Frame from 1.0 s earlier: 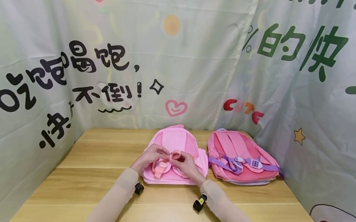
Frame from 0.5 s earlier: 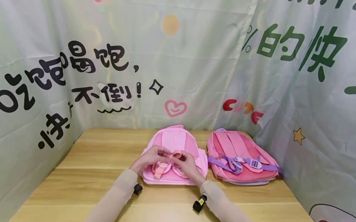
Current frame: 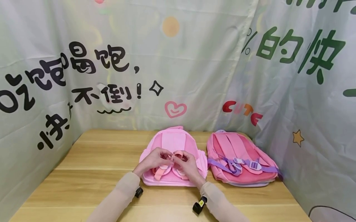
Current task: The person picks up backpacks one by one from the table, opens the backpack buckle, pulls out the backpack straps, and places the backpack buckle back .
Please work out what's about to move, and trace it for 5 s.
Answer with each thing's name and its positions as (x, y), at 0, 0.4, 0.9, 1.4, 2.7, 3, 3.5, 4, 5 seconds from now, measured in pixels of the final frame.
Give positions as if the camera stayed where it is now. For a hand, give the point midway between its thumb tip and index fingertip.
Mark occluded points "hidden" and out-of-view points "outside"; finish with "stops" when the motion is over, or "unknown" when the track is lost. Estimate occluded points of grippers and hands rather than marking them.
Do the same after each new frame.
left hand: (176, 162) (176, 162) (175, 161) (173, 160) (180, 158) (181, 159) (181, 156) stops
right hand: (176, 157) (180, 154) (184, 152) (187, 150) (193, 154) (190, 158) (182, 158) (183, 158) (187, 155)

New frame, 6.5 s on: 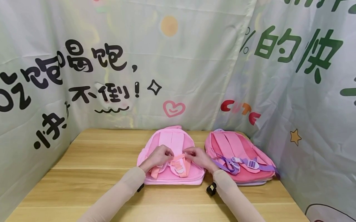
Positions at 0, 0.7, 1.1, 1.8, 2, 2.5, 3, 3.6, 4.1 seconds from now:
light pink backpack with peach straps: (171, 157) (171, 156) (171, 157) (171, 157) (171, 157) (171, 157) (166, 157) (157, 156) (150, 156)
left hand: (176, 158) (175, 152) (172, 149) (160, 150) (157, 153) (154, 160) (148, 160) (137, 161) (130, 161)
right hand: (186, 154) (187, 152) (191, 149) (197, 158) (198, 160) (200, 162) (195, 163) (185, 164) (179, 163)

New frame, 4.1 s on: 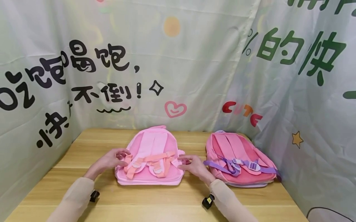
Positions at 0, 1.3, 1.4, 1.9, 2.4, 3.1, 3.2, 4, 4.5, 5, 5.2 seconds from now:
light pink backpack with peach straps: (151, 156) (127, 155) (125, 154) (117, 154) (107, 155) (98, 155) stops
left hand: (131, 161) (104, 159) (102, 159) (92, 158) (80, 158) (70, 157) (70, 157) (101, 141) (132, 145) (163, 151) (175, 158)
right hand: (180, 164) (155, 162) (153, 161) (146, 160) (135, 161) (127, 160) (128, 160) (147, 152) (171, 155) (205, 146) (219, 142)

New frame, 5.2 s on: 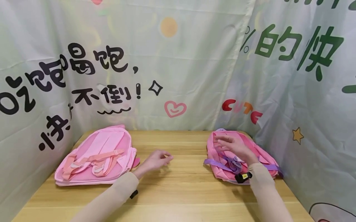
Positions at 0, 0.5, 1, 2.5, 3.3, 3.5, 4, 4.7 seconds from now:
darker pink backpack with purple straps: (241, 157) (241, 157) (241, 156) (219, 156) (201, 156) (198, 156) (191, 156) (178, 156)
left hand: (176, 158) (195, 164) (212, 164) (200, 164) (180, 164) (176, 164) (168, 164) (154, 163)
right hand: (219, 141) (245, 146) (258, 150) (244, 153) (225, 153) (223, 153) (218, 155) (207, 157)

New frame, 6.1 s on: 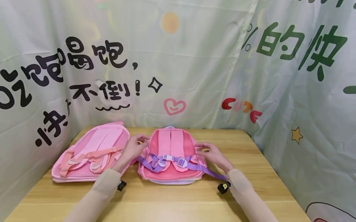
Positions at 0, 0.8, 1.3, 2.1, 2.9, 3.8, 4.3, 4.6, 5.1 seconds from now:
left hand: (151, 141) (171, 156) (171, 160) stops
right hand: (198, 150) (178, 156) (173, 160) stops

